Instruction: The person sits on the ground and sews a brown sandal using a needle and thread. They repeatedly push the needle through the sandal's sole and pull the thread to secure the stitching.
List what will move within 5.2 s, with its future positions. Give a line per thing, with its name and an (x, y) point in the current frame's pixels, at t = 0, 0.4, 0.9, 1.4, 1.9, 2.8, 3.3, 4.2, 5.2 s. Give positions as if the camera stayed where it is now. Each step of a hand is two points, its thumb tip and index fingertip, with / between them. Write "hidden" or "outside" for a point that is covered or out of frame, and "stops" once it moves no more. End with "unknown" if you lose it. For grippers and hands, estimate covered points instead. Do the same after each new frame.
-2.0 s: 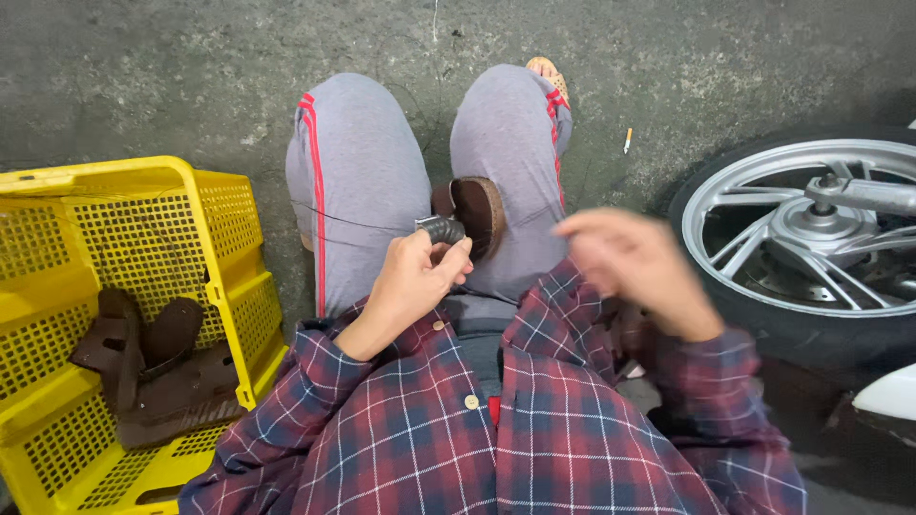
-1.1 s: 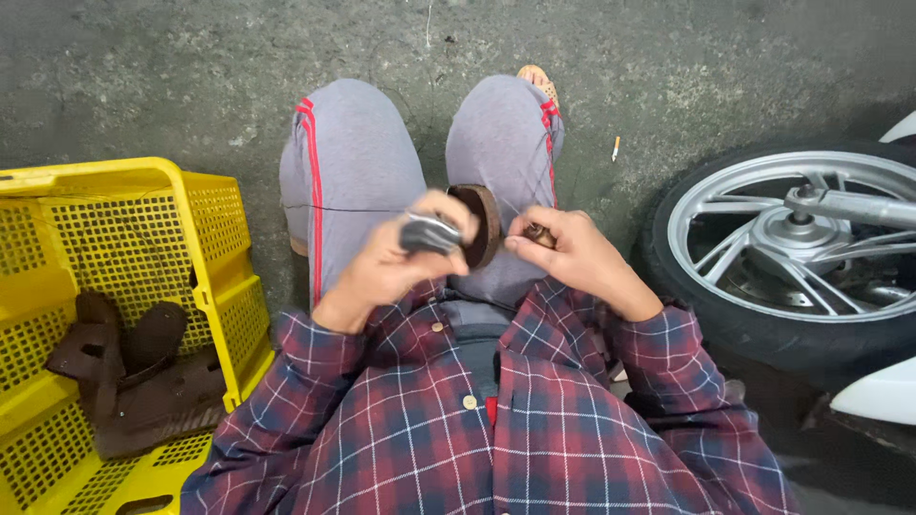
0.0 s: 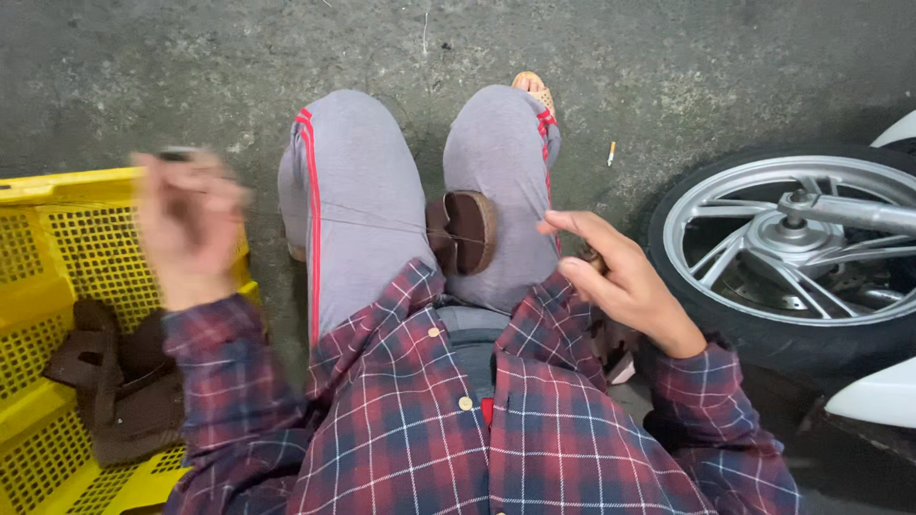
brown sandal: (465, 232) (465, 232) (467, 241) (469, 246) (484, 212) (480, 232) (477, 229) (471, 227) (470, 221)
wooden-handled sewing awl: (588, 257) (504, 241) (501, 239) (508, 241) (512, 224) (500, 240) stops
black thread: (372, 222) (368, 235) (317, 226) (314, 231) (324, 235) (347, 245) stops
left hand: (160, 172)/(170, 175) (216, 194)/(189, 183) (482, 222)/(466, 197) (494, 221)/(456, 206) (484, 247)/(451, 244) (475, 268)/(484, 263) (480, 275)/(489, 271) (470, 259)/(468, 240) (470, 252)/(470, 245)
right hand: (565, 256)/(548, 214) (525, 267)/(504, 237) (534, 261)/(497, 242) (537, 263)/(504, 242) (531, 247)/(507, 230) (517, 256)/(501, 231) (518, 257)/(502, 233) (518, 261)/(503, 234) (522, 262)/(492, 237)

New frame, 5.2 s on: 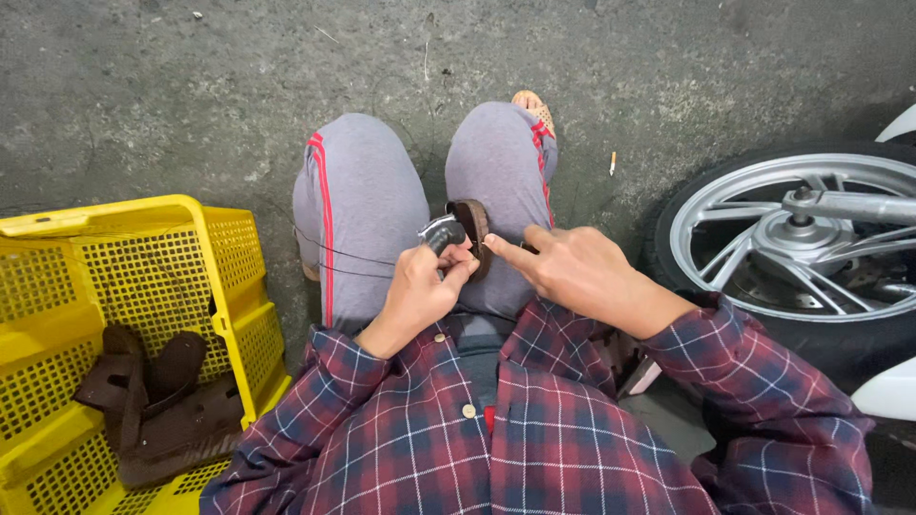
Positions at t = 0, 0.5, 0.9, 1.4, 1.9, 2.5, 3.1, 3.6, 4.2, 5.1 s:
wooden-handled sewing awl: (501, 243) (503, 248) (505, 242) (515, 244) (569, 263) (536, 294) hidden hidden (534, 240) (512, 240)
black thread: (355, 260) (360, 263) (356, 262) (363, 260) (368, 249) (380, 251) (375, 247) (377, 243) (475, 247) (385, 237)
left hand: (471, 258)/(470, 252) (477, 255)/(475, 254) (474, 261)/(470, 256) (478, 260)/(480, 257) (466, 243)/(466, 225) (499, 263)/(493, 282) (470, 260)/(472, 275) (457, 255)/(461, 248) (450, 110)/(452, 130) (236, 189)/(232, 196)
right hand: (520, 265)/(490, 243) (533, 261)/(489, 236) (522, 260)/(499, 237) (522, 264)/(506, 246) (582, 286)/(558, 248) (512, 292)/(505, 289) (565, 249)/(544, 235) (598, 212)/(598, 181) (509, 260)/(504, 257) (540, 256)/(507, 235)

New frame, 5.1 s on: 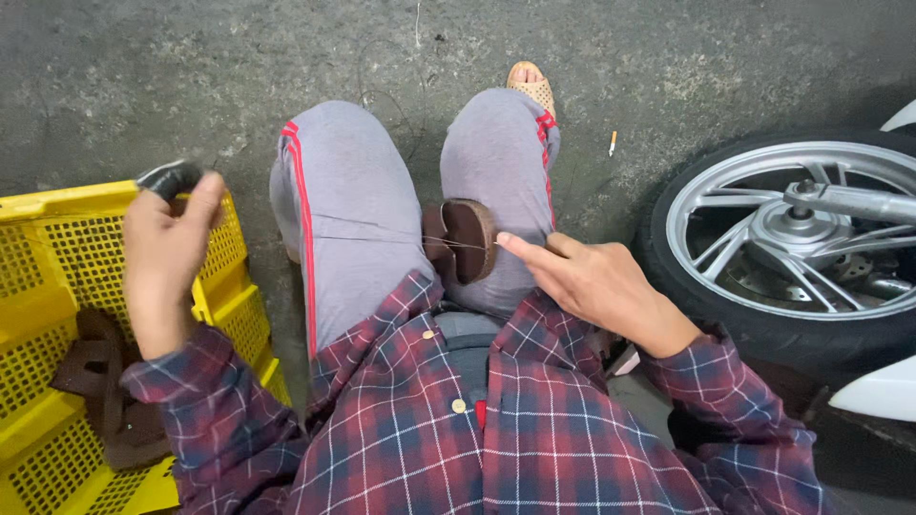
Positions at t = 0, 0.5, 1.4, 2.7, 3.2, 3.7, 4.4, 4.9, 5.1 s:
wooden-handled sewing awl: (510, 245) (506, 242) (518, 240) (576, 261) (555, 270) (533, 288) (512, 262) (514, 247) (515, 241)
black thread: (372, 232) (320, 222) (326, 224) (356, 243) (364, 231) (361, 233) (358, 231) (362, 226) (367, 227)
left hand: (205, 181)/(201, 188) (482, 229)/(452, 218) (492, 225)/(472, 211) (476, 241)/(471, 246) (481, 270)/(475, 279) (474, 264)/(478, 283) (465, 250)/(469, 279) (468, 252)/(462, 235) (479, 255)/(460, 262)
right hand: (538, 263)/(505, 241) (541, 261)/(502, 244) (519, 259)/(494, 241) (614, 285)/(560, 249) (522, 272)/(517, 263) (519, 286)/(516, 280) (528, 277)/(512, 258) (641, 196)/(624, 154) (509, 250)/(501, 232)

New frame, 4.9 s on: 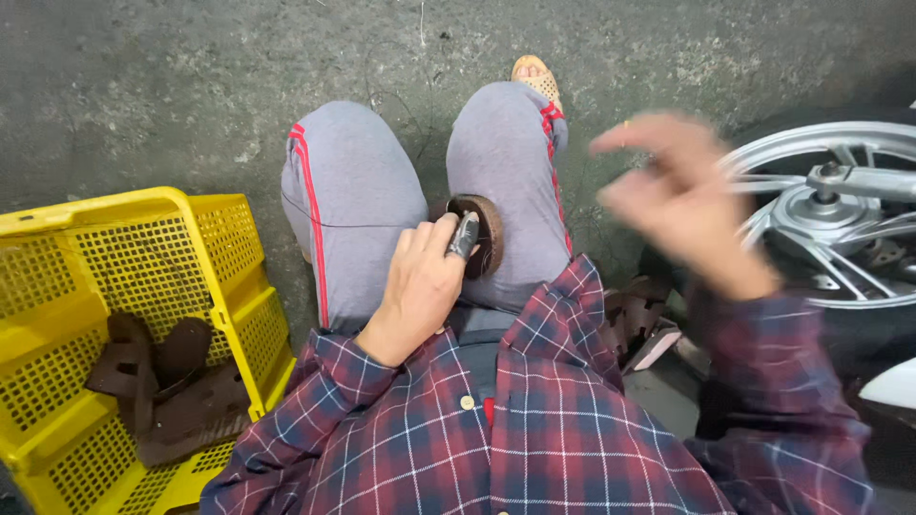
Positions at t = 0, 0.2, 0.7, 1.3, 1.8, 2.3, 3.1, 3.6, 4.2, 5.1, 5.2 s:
brown sandal: (478, 233) (475, 228) (465, 233) (467, 238) (469, 271) (465, 246) (467, 269) (472, 273) (470, 274) (479, 284) (481, 285)
wooden-handled sewing awl: (515, 242) (516, 237) (526, 226) (507, 224) (529, 284) (519, 269) (523, 257) (548, 277) (515, 294) (517, 290) (525, 289)
black thread: (365, 226) (369, 227) (461, 234) (436, 216) (376, 197) hidden hidden hidden (374, 275) (356, 246) (356, 246)
left hand: (471, 249)/(464, 232) (481, 252)/(463, 259) (391, 90)/(412, 130) (394, 96)/(417, 133) (451, 295)/(451, 299) (299, 329)/(285, 344) (325, 345)/(303, 358) (469, 340)/(469, 309) (284, 209)/(253, 196) (496, 270)/(474, 258) (499, 268)/(471, 261)
right hand: (643, 187)/(625, 145) (511, 245)/(502, 228) (500, 240)/(502, 235) (484, 237)/(480, 192) (510, 292)/(509, 252) (492, 288)/(496, 246) (503, 276)/(484, 242) (518, 288)/(491, 258) (537, 319)/(509, 288) (546, 312)/(513, 288) (553, 310)/(518, 287)

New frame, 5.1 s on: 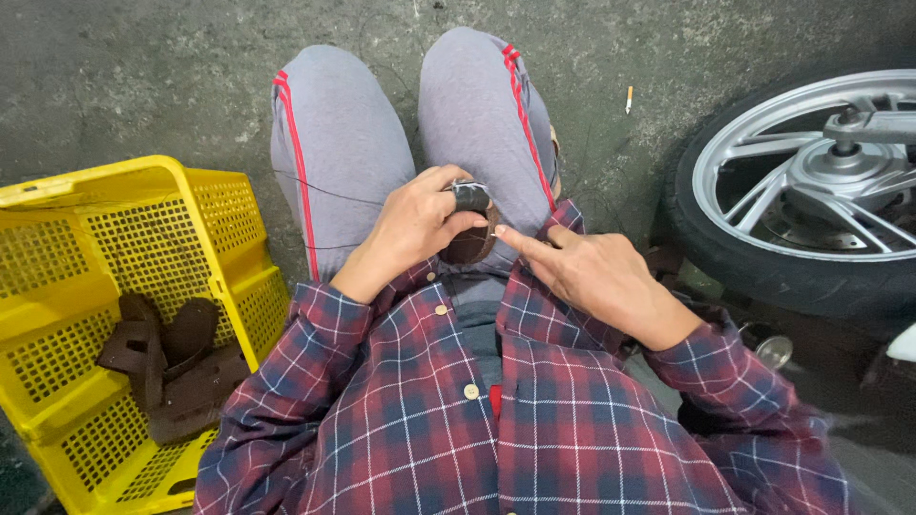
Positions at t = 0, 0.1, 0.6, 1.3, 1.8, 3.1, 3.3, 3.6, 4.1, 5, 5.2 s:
brown sandal: (469, 236) (471, 237) (462, 232) (465, 221) (466, 212) stops
wooden-handled sewing awl: (507, 236) (514, 235) (506, 236) (501, 235) (527, 243) (542, 266) (540, 269) (518, 257) (575, 238) (542, 240) (535, 240)
black thread: (341, 196) (341, 196) (344, 197) (351, 203) (350, 233) (360, 225) stops
left hand: (486, 219)/(463, 208) (489, 218)/(460, 212) (494, 219)/(456, 210) (461, 252)/(441, 256) (487, 260)/(492, 257) (491, 254)/(476, 271) (501, 254)/(469, 267) (477, 249)/(480, 270) (460, 222)/(466, 247) (470, 245)/(461, 232) (477, 249)/(450, 260)
right hand: (537, 258)/(503, 234) (544, 256)/(507, 233) (532, 262)/(501, 236) (522, 258)/(500, 238) (527, 254)/(503, 238) (512, 273)/(515, 272) (510, 279)/(513, 277) (522, 269)/(510, 251) (586, 235)/(555, 229) (712, 167)/(680, 158) (513, 254)/(509, 236)

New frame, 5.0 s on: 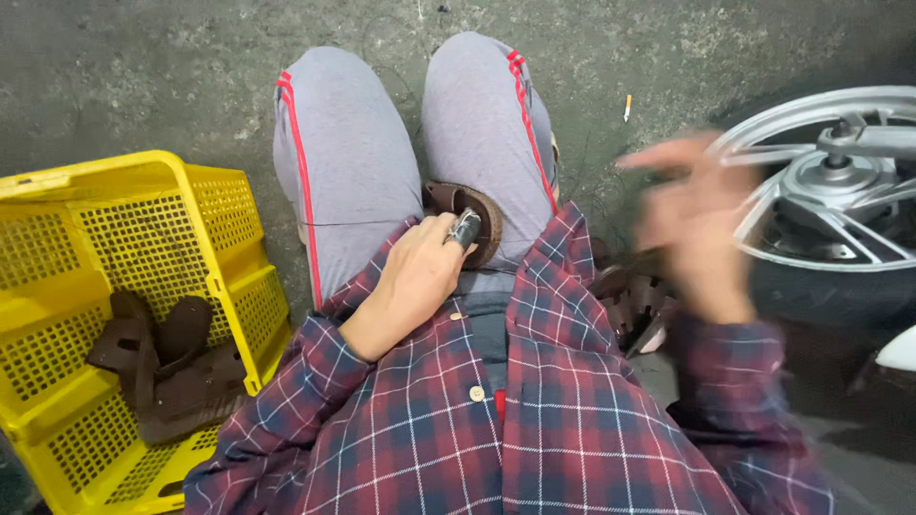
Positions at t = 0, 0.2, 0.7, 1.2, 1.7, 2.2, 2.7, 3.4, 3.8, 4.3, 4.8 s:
brown sandal: (469, 217) (472, 212) (437, 163) (437, 163) (437, 163) (470, 211) (470, 218) (465, 213) (466, 191) (458, 186) (450, 192)
wooden-handled sewing awl: (541, 244) (534, 244) (524, 227) (550, 221) (507, 236) stops
black thread: (364, 222) (360, 221) (472, 210) (353, 192) (363, 217) (339, 208) (342, 215) (341, 210) (346, 213) (348, 224) (346, 227)
left hand: (470, 248)/(461, 235) (477, 251)/(449, 262) (449, 78)/(452, 118) (499, 211)/(485, 241) (227, 159)/(190, 157) (477, 216)/(447, 214) (491, 216)/(457, 213) (487, 211)/(463, 206) (476, 252)/(461, 256) (475, 246)/(478, 244) (482, 245)/(482, 246)
right hand: (709, 176)/(677, 166) (512, 257)/(509, 239) (497, 252)/(498, 246) (518, 238)/(512, 238) (533, 262)/(507, 228) (537, 253)/(502, 232) (554, 257)/(510, 232) (524, 252)/(503, 233) (529, 251)/(506, 236) (534, 253)/(501, 232) (538, 261)/(500, 231)

